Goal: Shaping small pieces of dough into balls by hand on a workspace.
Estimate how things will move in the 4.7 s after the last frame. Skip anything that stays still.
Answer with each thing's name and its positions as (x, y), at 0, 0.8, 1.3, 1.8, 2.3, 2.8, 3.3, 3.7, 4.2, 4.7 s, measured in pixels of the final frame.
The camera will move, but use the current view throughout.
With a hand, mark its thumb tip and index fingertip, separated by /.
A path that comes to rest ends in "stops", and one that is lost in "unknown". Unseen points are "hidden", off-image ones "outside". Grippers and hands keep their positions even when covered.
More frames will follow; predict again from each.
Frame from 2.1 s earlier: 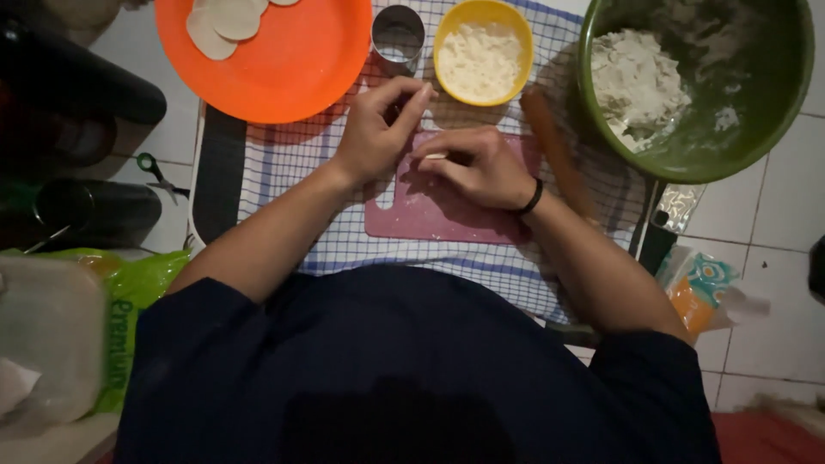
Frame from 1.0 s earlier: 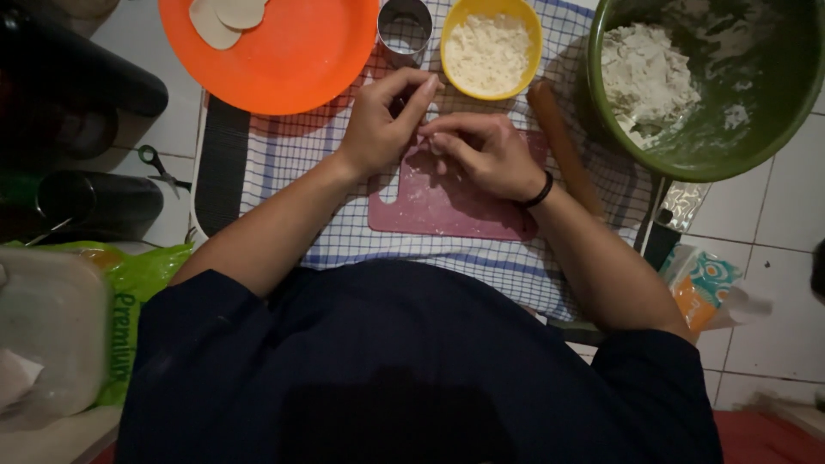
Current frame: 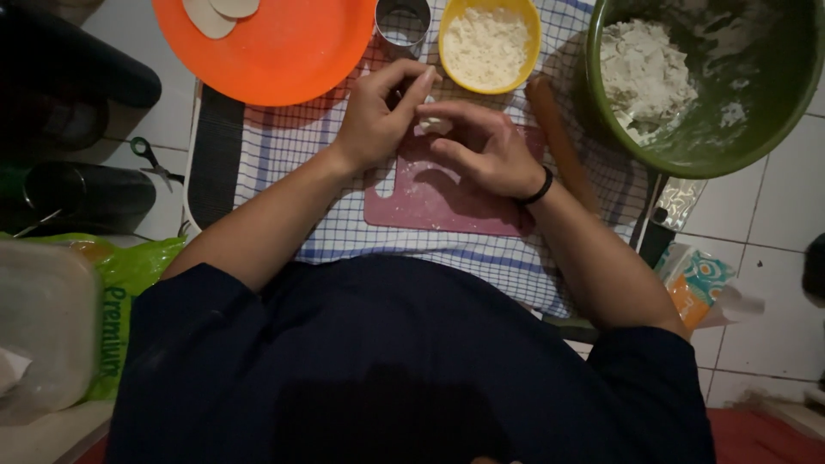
small white dough piece: (436, 125) (442, 136) (436, 145) (432, 142) (437, 138) (437, 138) (433, 132) (434, 122) (441, 135) (436, 118)
right hand: (431, 145)/(418, 108) (428, 150)/(432, 132) (428, 144)/(417, 155) (422, 157)/(411, 131) (430, 142)/(414, 139) (431, 143)/(416, 131) (431, 147)/(418, 115) (443, 128)/(421, 100) (435, 133)/(425, 136) (439, 129)/(422, 94)

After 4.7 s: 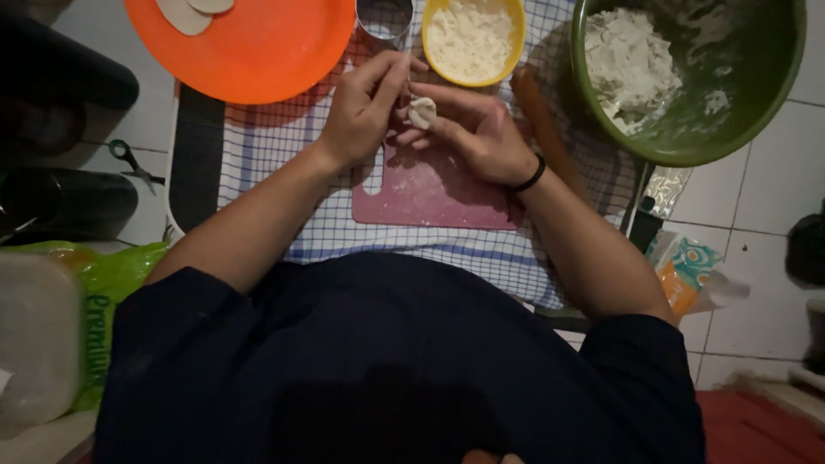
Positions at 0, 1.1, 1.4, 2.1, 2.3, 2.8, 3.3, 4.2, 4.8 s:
small white dough piece: (421, 112) (438, 113) (434, 115) (423, 121) (423, 124) (427, 129) (425, 125) (423, 138) (425, 132)
left hand: (406, 66)/(426, 75) (416, 73)/(428, 77) (418, 77)/(428, 81) (415, 72)/(427, 78) (417, 74)/(429, 75) (418, 74)/(429, 78) stops
right hand: (426, 123)/(407, 88) (423, 124)/(417, 108) (427, 127)/(405, 96) (426, 128)/(403, 104) (424, 129)/(406, 115) (424, 126)/(414, 137) (420, 140)/(403, 119) (417, 137)/(408, 140) (416, 144)/(403, 129)

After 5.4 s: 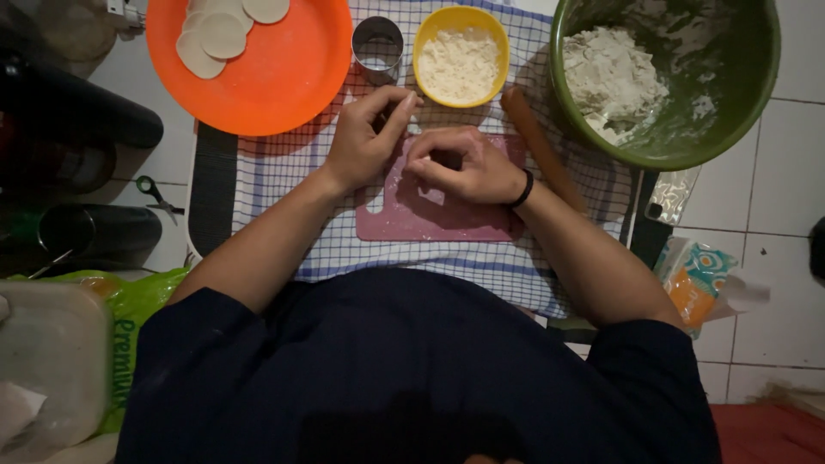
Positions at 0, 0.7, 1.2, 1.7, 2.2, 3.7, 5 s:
small white dough piece: hidden hidden (410, 157) (427, 136) hidden (437, 134) (431, 132)
left hand: (412, 103)/(420, 105) (413, 99)/(425, 102) (411, 96)/(423, 101) (441, 161)/(443, 113) (433, 140)/(444, 116) (443, 146)/(442, 113) (443, 153)/(442, 106)
right hand: (410, 165)/(407, 172) (405, 164)/(396, 164) (405, 176)/(394, 150) (422, 143)/(412, 115) (422, 131)/(409, 114) (423, 129)/(422, 143) (436, 121)/(435, 150)

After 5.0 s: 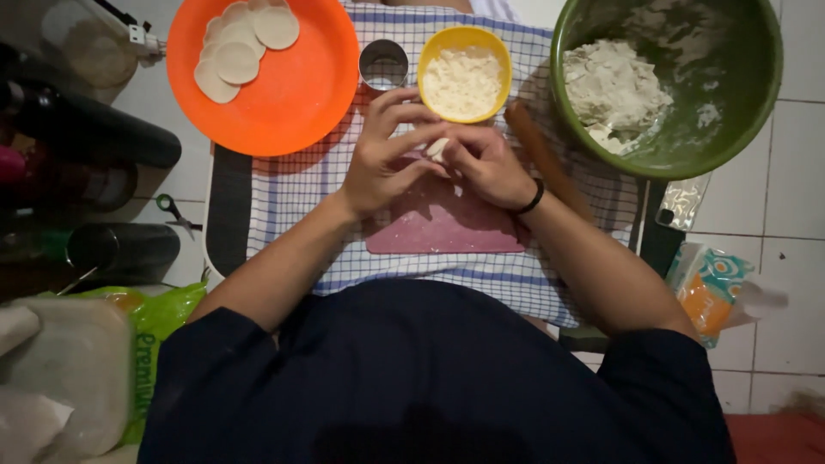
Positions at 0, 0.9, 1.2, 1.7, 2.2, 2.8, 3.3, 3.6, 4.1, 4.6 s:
left hand: (449, 169)/(447, 125) (439, 153)/(428, 138) (436, 153)/(433, 134) (439, 161)/(433, 144) (443, 155)/(442, 134) (447, 165)/(441, 137) (434, 156)/(425, 144) (434, 160)/(422, 151) (436, 162)/(423, 155) (432, 149)/(430, 138)
right hand: (442, 138)/(441, 166) (432, 149)/(426, 162) (435, 145)/(424, 153) (428, 148)/(425, 166) (432, 150)/(420, 145) (431, 138)/(417, 149) (429, 154)/(418, 140) (430, 153)/(416, 146) (429, 157)/(417, 157) (440, 146)/(419, 137)

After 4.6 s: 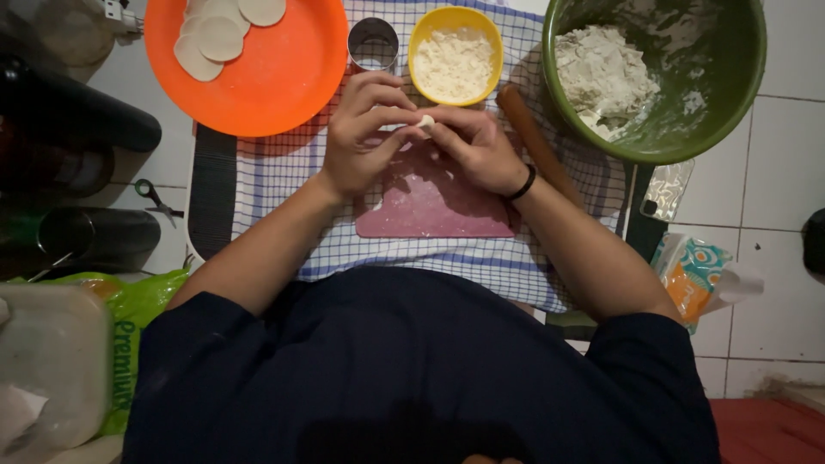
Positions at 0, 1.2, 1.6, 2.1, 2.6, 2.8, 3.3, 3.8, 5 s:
left hand: (422, 128)/(420, 117) (434, 146)/(431, 117) (435, 153)/(427, 120) (423, 134)/(426, 123) (417, 124)/(419, 103) (425, 131)/(423, 117) (424, 135)/(417, 107) (427, 137)/(420, 119) (430, 147)/(422, 123)
right hand: (430, 127)/(408, 118) (423, 134)/(424, 131) (425, 121)/(416, 137) (427, 131)/(423, 137) (429, 127)/(417, 119) (430, 127)/(418, 130) (437, 121)/(420, 129) (424, 133)/(413, 137) (425, 133)/(420, 152)

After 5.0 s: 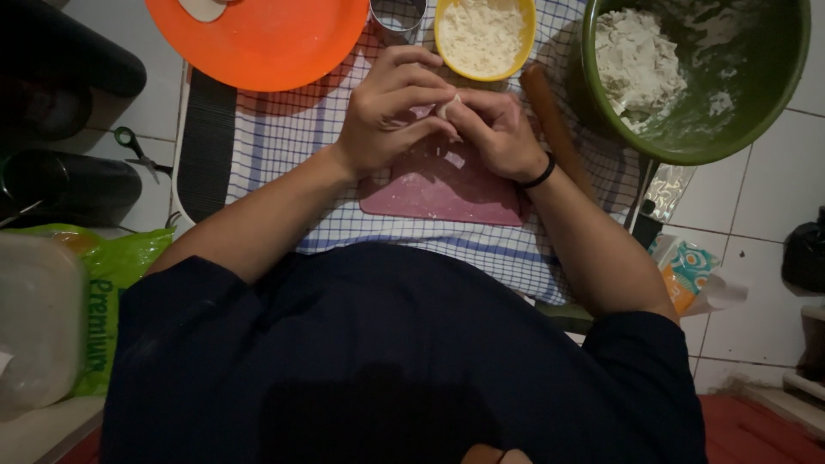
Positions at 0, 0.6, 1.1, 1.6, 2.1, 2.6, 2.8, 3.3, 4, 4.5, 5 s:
left hand: (455, 122)/(451, 94) (457, 126)/(454, 94) (453, 122)/(442, 62) (454, 112)/(443, 69) (448, 110)/(445, 89) (452, 112)/(445, 77) (452, 119)/(447, 83) (455, 116)/(458, 83) (453, 114)/(447, 82) (447, 112)/(458, 91) (449, 110)/(462, 78)
right hand: (451, 106)/(441, 126) (454, 107)/(448, 134) (460, 103)/(458, 138) (474, 97)/(442, 122) (452, 105)/(436, 105) (450, 109)/(432, 108) (447, 110)/(437, 114) (459, 93)/(471, 136) (454, 99)/(437, 99) (450, 107)/(443, 110) (457, 96)/(449, 118)

